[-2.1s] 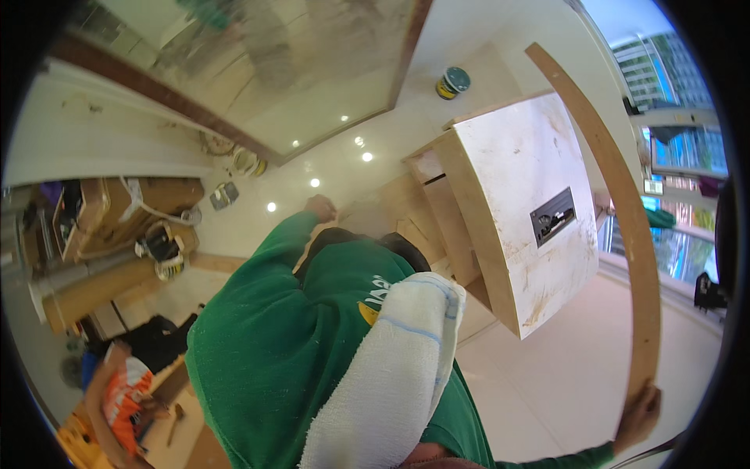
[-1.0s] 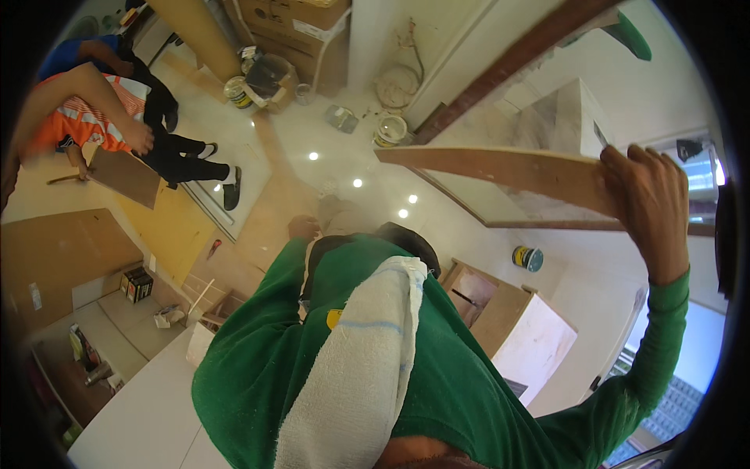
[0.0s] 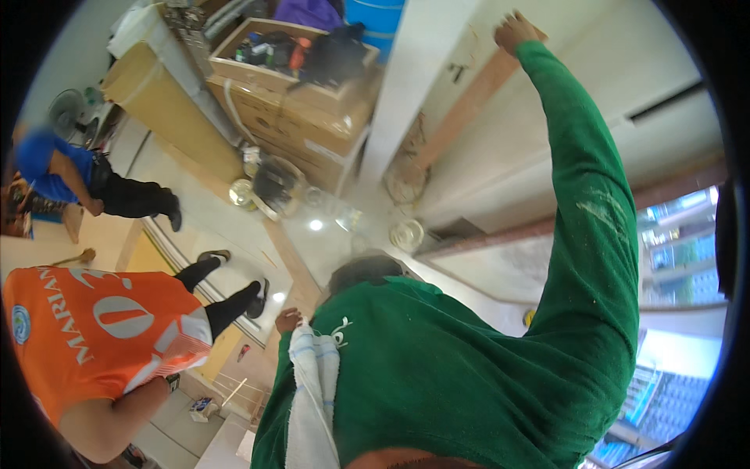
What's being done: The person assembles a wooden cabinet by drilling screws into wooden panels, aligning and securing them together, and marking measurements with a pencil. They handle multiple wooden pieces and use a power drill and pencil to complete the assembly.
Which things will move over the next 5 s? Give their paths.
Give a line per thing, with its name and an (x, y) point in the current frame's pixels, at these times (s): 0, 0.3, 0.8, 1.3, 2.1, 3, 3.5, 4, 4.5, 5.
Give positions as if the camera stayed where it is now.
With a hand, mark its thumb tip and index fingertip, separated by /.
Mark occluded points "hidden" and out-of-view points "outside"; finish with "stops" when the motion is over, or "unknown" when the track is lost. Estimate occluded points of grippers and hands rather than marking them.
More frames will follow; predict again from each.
small can with teal lid: (530, 318) (530, 318) (530, 318) (530, 318) (530, 318) (530, 318) (535, 317) (523, 310) (517, 307) (546, 340)
left hand: (294, 310)/(296, 306) (274, 262)/(274, 260) (240, 48)/(241, 43) (269, 97)/(270, 99) (410, 233)/(410, 232) (526, 323)/(531, 321) (529, 314)/(532, 316) (523, 314)/(525, 312) (515, 318)/(516, 315) (559, 350)/(551, 348)
right hand: (503, 37)/(505, 37) (503, 41)/(499, 33) (429, 193)/(422, 185) (334, 344)/(335, 348) (402, 372)/(400, 369) (547, 387)/(550, 397) (553, 387)/(547, 403) (551, 384)/(546, 397) (549, 381)/(550, 391) (551, 394)/(552, 402)

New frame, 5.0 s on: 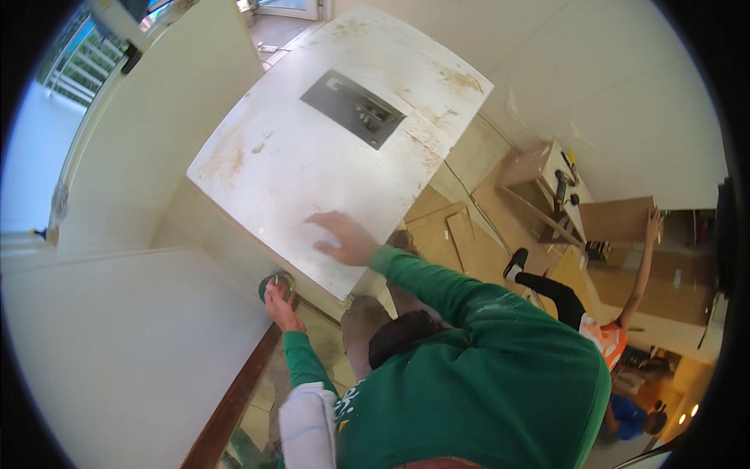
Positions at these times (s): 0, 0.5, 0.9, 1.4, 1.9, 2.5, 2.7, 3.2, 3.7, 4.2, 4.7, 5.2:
white-topped wooden saw table: (334, 152) (345, 147) (343, 153) (348, 157) (346, 149) (325, 145) (317, 150) (296, 174) (269, 177) (234, 185) (222, 195) (223, 195)
left hand: (268, 285)/(272, 280) (265, 265)/(263, 275) (269, 265)/(268, 277) (259, 264)/(277, 255) (257, 257)/(273, 246) (306, 296)/(312, 281) (326, 312)/(328, 294) (369, 324)/(360, 308) (353, 318)/(346, 302) (341, 304)/(333, 290) (339, 293)/(331, 280) (344, 291)/(337, 279)
right hand: (321, 244)/(314, 219) (484, 132)/(487, 130) (449, 66)/(453, 60) (422, 48)/(424, 52) (412, 48)/(416, 52) (368, 14)/(368, 19) (331, 13)/(333, 17) (248, 42)/(250, 42) (202, 67)/(207, 65) (150, 113)/(154, 106) (144, 140)/(141, 131) (145, 143)/(141, 133)

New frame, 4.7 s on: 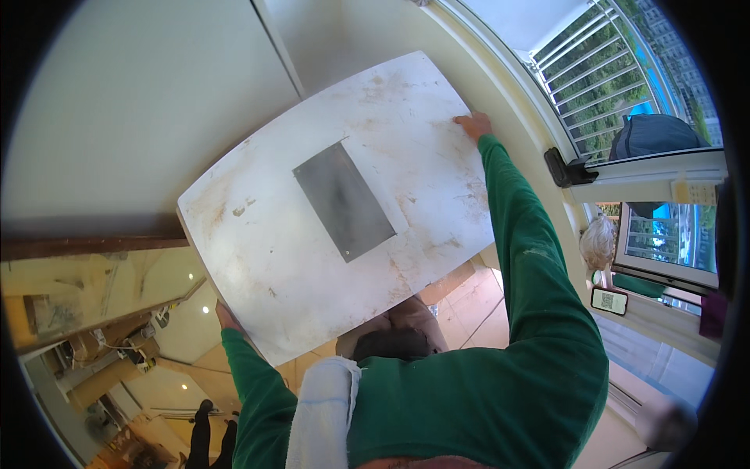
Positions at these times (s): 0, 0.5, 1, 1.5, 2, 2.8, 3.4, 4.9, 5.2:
white-topped wooden saw table: (342, 205) (340, 207) (336, 194) (339, 187) (329, 211) stops
left hand: (214, 294)/(232, 285) (215, 299)/(232, 291) (215, 291)/(234, 283) (211, 282)/(227, 277) (198, 282)/(201, 283) (345, 349)/(346, 344) (424, 358)/(422, 356) (430, 364)/(426, 360) (437, 355)/(431, 356)
right hand: (452, 119)/(472, 114) (449, 119)/(469, 113) (444, 104)/(463, 97) (456, 149)/(463, 131) (492, 201)/(494, 198) (469, 330)/(467, 324) (453, 279)/(453, 275) (408, 264)/(407, 256) (459, 306)/(458, 304)

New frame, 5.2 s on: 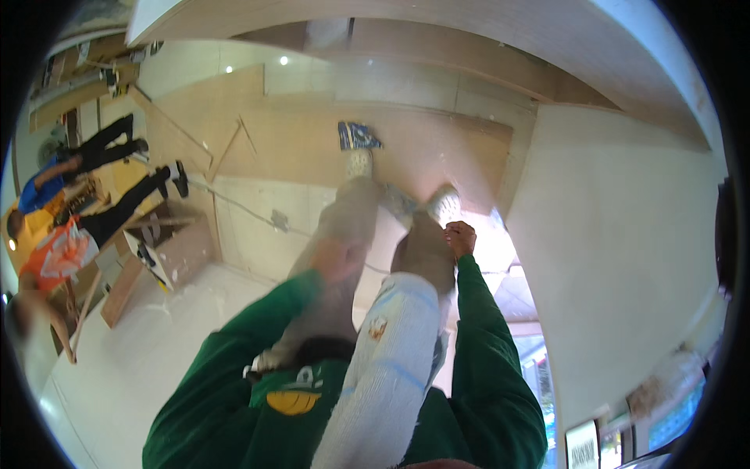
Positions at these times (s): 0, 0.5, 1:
left hand: (364, 252)/(358, 247) (331, 284)/(345, 273) unknown
right hand: (446, 226)/(447, 222) (481, 263)/(479, 247) unknown

